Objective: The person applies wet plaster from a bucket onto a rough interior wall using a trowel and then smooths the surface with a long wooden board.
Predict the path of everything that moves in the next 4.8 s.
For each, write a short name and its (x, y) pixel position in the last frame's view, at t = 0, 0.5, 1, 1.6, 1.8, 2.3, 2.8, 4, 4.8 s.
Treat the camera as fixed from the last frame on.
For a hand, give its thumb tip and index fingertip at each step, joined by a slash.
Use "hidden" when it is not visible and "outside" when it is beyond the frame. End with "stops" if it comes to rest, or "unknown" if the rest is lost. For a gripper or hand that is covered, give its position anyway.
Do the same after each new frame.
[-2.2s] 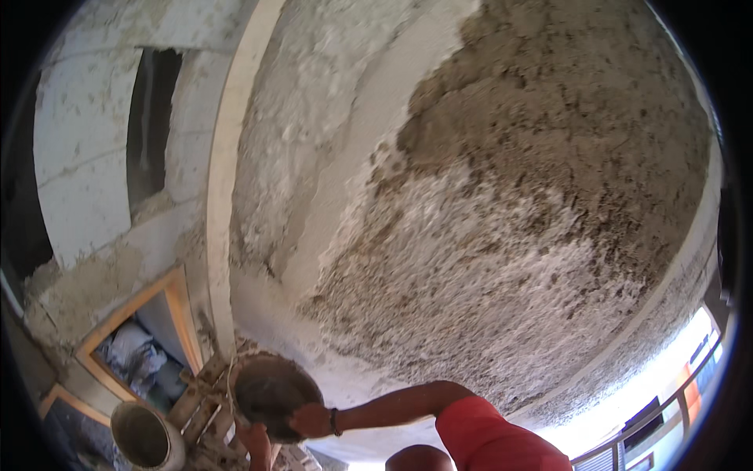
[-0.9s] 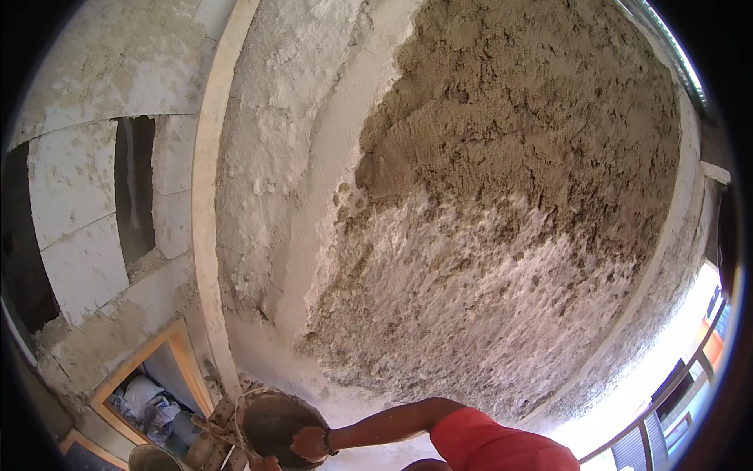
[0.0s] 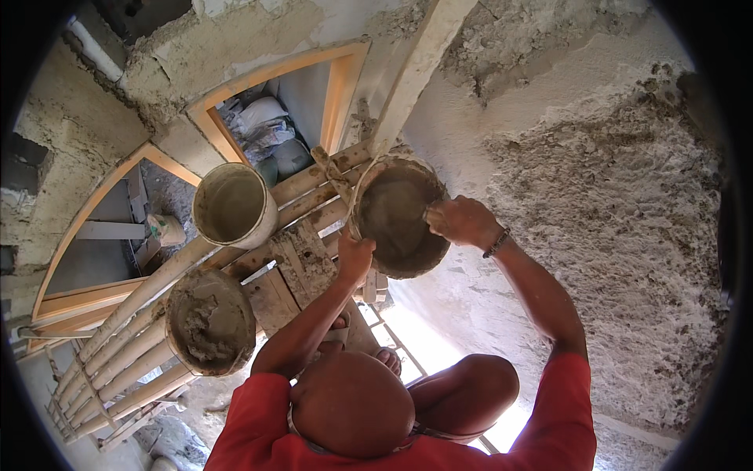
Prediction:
plaster bucket with rope handle: (400, 217) (411, 222) (411, 221) (421, 214) (425, 224) (419, 221) (411, 218) (418, 221) (418, 221)
wooden-handled trowel: (412, 224) (419, 233) (419, 229) (420, 225) (420, 223) (420, 229) (421, 211) (429, 218) (426, 210)
left hand: (373, 244)/(369, 217) (380, 245)/(375, 228) (376, 232)/(360, 214) (388, 231)/(377, 209) (384, 236)/(375, 205) (383, 242)/(376, 217) (378, 244)/(376, 218) (387, 242)/(386, 217) (387, 244)/(382, 216)
right hand: (435, 227)/(436, 226) (445, 238)/(444, 237) (425, 245)/(427, 244) (430, 241)/(434, 240) (427, 239)/(433, 236) (429, 252)/(433, 255) (424, 235)/(427, 236) (448, 224)/(448, 222) (436, 225)/(442, 225)

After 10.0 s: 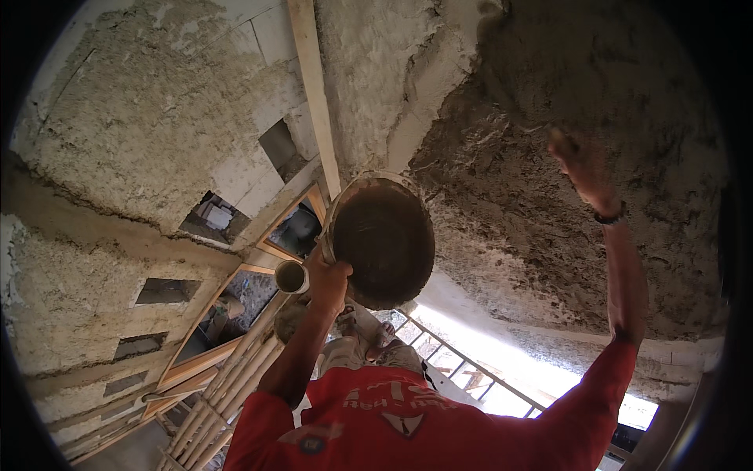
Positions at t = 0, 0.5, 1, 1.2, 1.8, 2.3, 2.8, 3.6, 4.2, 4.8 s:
plaster bucket with rope handle: (379, 240) (420, 245) (416, 239) (399, 245) (410, 264) (435, 254) (399, 243) (430, 240) (384, 219) (404, 236)
wooden-handled trowel: (544, 134) (448, 229) (435, 260) (445, 263) (475, 244) (443, 275) (485, 227) (448, 255) (452, 219) (488, 194)
left hand: (349, 267)/(341, 233) (390, 266)/(389, 230) (378, 266)/(377, 235) (367, 271)/(361, 240) (383, 281)/(380, 253) (400, 271)/(397, 236) (366, 268)/(361, 231) (393, 254)/(388, 217) (349, 247)/(341, 205) (368, 256)/(367, 221)
right hand: (550, 149)/(549, 140) (476, 248)/(471, 240) (473, 286)/(469, 262) (488, 284)/(486, 261) (518, 255)/(515, 243) (473, 292)/(467, 277) (541, 238)/(536, 221) (467, 266)/(465, 258) (518, 242)/(516, 214) (539, 213)/(534, 198)

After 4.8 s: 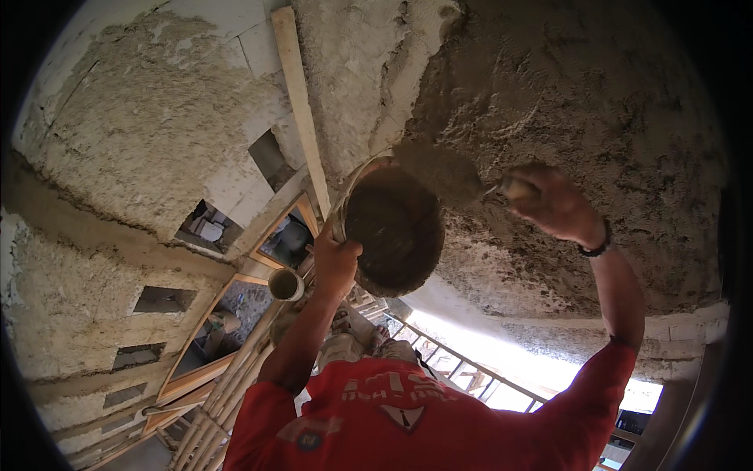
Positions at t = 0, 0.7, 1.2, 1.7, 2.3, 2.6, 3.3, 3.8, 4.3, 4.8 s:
plaster bucket with rope handle: (388, 226) (428, 236) (414, 250) (445, 258) (446, 243) (444, 254) (496, 277) (460, 253) (429, 252) (457, 242)
wooden-handled trowel: (461, 180) (440, 251) (585, 187) (489, 241) (478, 254) (537, 206) (514, 268) (494, 251) (633, 107) (490, 226)
left hand: (356, 246)/(353, 214) (393, 256)/(390, 224) (386, 269)/(382, 238) (411, 267)/(410, 239) (405, 259)/(407, 225) (406, 271)/(408, 239) (464, 290)/(462, 255) (420, 278)/(413, 235) (393, 283)/(383, 243) (421, 257)/(409, 219)
right hand: (509, 193)/(505, 181) (476, 275)/(474, 258) (586, 195)/(585, 185) (506, 258)/(505, 250) (520, 284)/(521, 258) (588, 222)/(581, 208) (526, 280)/(529, 275) (535, 277)/(533, 253) (632, 125)/(632, 101) (506, 236)/(510, 231)

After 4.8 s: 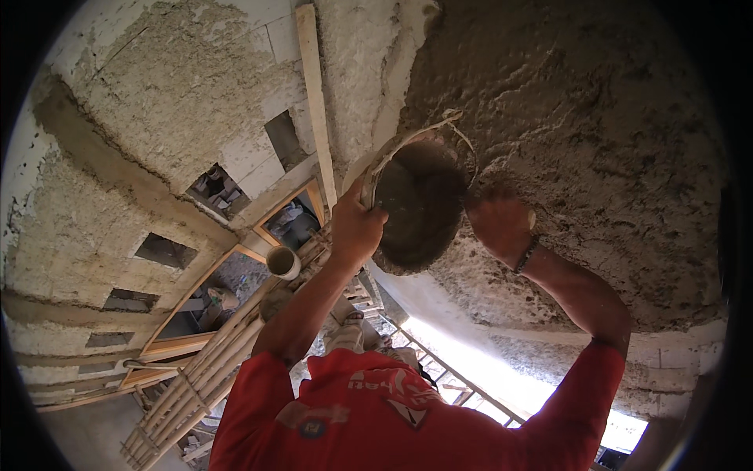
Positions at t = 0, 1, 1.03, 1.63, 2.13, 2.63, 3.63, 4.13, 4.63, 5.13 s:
plaster bucket with rope handle: (416, 203) (357, 178) (357, 179) (387, 168) (370, 150) (362, 156) (402, 134) (357, 128) (397, 174) (469, 226)
wooden-handled trowel: (456, 198) (515, 5) outside (431, 179) (396, 152) outside (419, 174) (474, 16) (495, 139) (461, 256)
left hand: (379, 210)/(374, 177) (316, 199)/(313, 164) (317, 200)/(315, 166) (355, 180)/(349, 150) (326, 173)/(323, 134) (321, 180)/(320, 142) (357, 150)/(355, 113) (308, 153)/(308, 113) (355, 187)/(358, 151) (435, 232)/(429, 197)
right hand: (471, 208)/(478, 206) (537, 24)/(543, 33) (555, 8)/(560, 16) (446, 185)/(446, 175) (448, 175)/(449, 154) (575, 0)/outside (457, 191)/(460, 175) (540, 27)/(527, 26) (538, 157)/(536, 148) (483, 269)/(483, 258)

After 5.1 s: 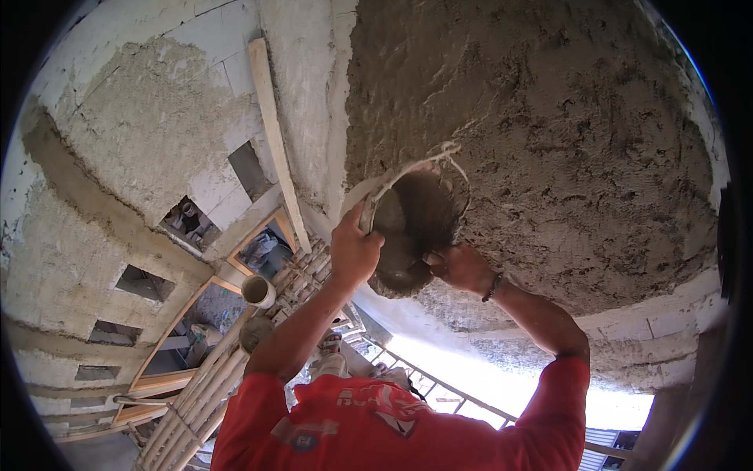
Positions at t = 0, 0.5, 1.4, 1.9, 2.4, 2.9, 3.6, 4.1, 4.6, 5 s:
plaster bucket with rope handle: (409, 226) (386, 204) (424, 242) (423, 243) (373, 236) (372, 233) (407, 225) (404, 222) (407, 208) (383, 187)
wooden-handled trowel: (412, 259) (432, 220) (468, 231) (415, 277) (431, 191) (639, 83) (402, 231) (404, 251) (428, 218) (383, 214)
left hand: (376, 235)/(368, 203) (341, 232)/(336, 189) (395, 253)/(382, 217) (390, 264)/(382, 230) (334, 261)/(320, 218) (331, 264)/(322, 226) (358, 245)/(361, 206) (359, 239)/(359, 205) (368, 223)/(363, 188) (339, 213)/(335, 178)
right hand: (435, 268)/(435, 258) (506, 240)/(504, 212) (490, 241)/(490, 230) (430, 287)/(430, 270) (515, 231)/(517, 187) (643, 99)/(641, 92) (441, 247)/(432, 233) (443, 260)/(437, 244) (452, 233)/(452, 225) (423, 240)/(422, 213)

